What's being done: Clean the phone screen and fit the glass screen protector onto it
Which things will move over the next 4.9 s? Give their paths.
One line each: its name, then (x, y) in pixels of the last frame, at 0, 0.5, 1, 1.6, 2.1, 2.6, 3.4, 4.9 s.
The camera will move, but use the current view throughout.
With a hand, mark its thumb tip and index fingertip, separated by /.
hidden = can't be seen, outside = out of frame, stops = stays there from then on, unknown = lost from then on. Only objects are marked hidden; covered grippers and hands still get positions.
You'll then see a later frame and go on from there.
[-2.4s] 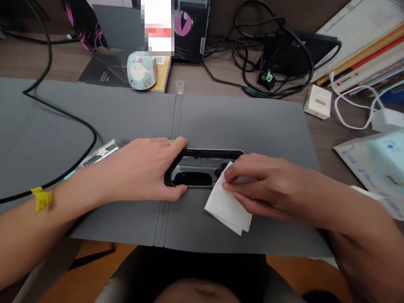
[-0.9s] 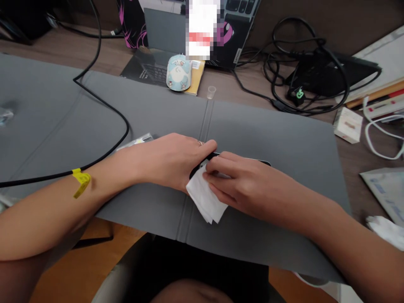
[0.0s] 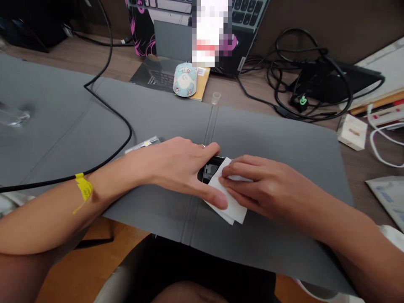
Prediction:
white folded cleaning wipe: (227, 192) (221, 182) (245, 181) (244, 175) (252, 177) (215, 171) (267, 199) (271, 193)
left hand: (220, 209)/(210, 162) (217, 201)/(213, 159) (209, 195)/(212, 159) stops
right hand: (230, 187)/(225, 190) (222, 194)/(209, 183) (245, 179)/(238, 184) (241, 171)/(239, 176) (250, 177)/(241, 175) (202, 197)/(212, 165) (254, 215)/(255, 189) (250, 212)/(260, 181)

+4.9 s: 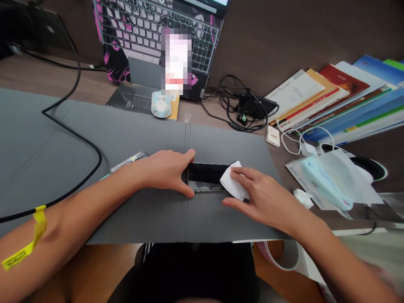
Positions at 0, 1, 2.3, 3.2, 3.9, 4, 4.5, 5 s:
white folded cleaning wipe: (235, 182) (193, 176) (237, 200) (227, 177) (199, 173) (198, 173) (218, 192) (234, 200)
right hand: (225, 198)/(227, 176) (179, 213)/(185, 176) (223, 213)/(228, 192) (209, 194)/(222, 172) (181, 204)/(191, 169) (180, 201)/(189, 169) (214, 210)/(213, 189) (239, 193)/(232, 189)

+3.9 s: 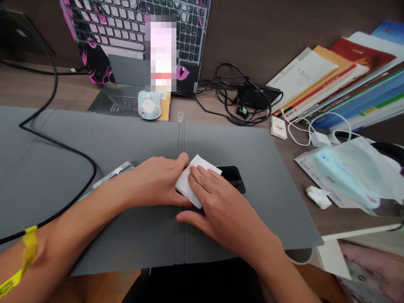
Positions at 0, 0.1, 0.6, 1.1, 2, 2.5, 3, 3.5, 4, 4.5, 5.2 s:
white folded cleaning wipe: (196, 179) (194, 180) (219, 200) (238, 207) (236, 194) (238, 192) (231, 185) (195, 185) (236, 181) (229, 186) (219, 169)
right hand: (176, 217)/(186, 175) (176, 214)/(184, 175) (215, 222)/(213, 196) (243, 200)/(235, 194) (240, 177)/(241, 183) (242, 176)/(242, 181) (231, 169)/(234, 175) (195, 167)/(196, 172) (235, 165)/(240, 171) (221, 174)/(226, 180) (193, 180)/(194, 181)

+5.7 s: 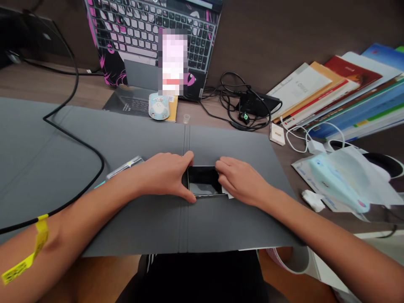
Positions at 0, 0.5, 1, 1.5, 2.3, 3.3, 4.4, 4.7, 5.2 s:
white folded cleaning wipe: (228, 189) (202, 184) (228, 181) (202, 181) (207, 186) (204, 188) (207, 188) (204, 187) (208, 177)
right hand: (220, 172)/(220, 178) (195, 168)/(194, 169) (221, 171)/(222, 176) (191, 174)/(191, 176) (199, 179)/(201, 184) (196, 182)/(203, 184) (197, 180)/(204, 184) (194, 177)/(200, 181) (200, 168)/(205, 173)

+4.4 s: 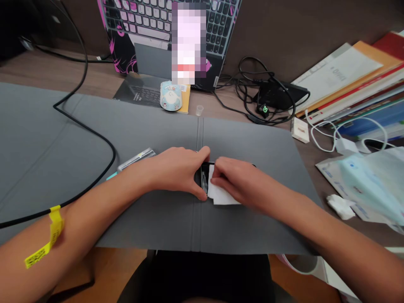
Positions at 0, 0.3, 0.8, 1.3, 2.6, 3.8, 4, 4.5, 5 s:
white folded cleaning wipe: (222, 187) (218, 186) (223, 175) (221, 183) (221, 182) (216, 176) (224, 180) (231, 182) (233, 182)
left hand: (207, 198)/(200, 167) (206, 197)/(200, 168) (207, 198)/(201, 167) (207, 197)/(201, 168) (207, 198)/(201, 166) (206, 198)/(203, 162) (207, 198)/(205, 160) stops
right hand: (211, 178)/(218, 183) (208, 174)/(215, 179) (215, 166)/(220, 170) (214, 172)/(220, 178) (213, 171)/(217, 177) (211, 165)/(214, 171) (217, 168)/(220, 173) (224, 169)/(227, 174) (225, 170)/(228, 176)

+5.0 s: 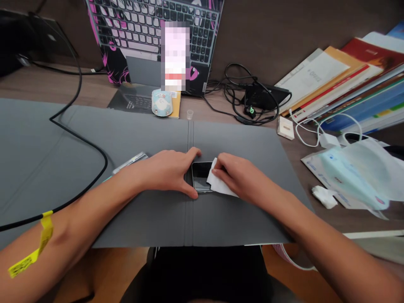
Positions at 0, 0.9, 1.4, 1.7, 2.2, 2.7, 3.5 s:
white folded cleaning wipe: (222, 179) (210, 173) (225, 172) (215, 171) (217, 170) (235, 169) (239, 167)
left hand: (198, 196)/(198, 159) (201, 195)/(192, 168) stops
right hand: (213, 168)/(217, 173) (205, 164)/(210, 169) (217, 163)/(221, 168) (208, 162)/(214, 166) (209, 161)/(214, 165) (224, 159)/(229, 163) (229, 161)/(234, 165)

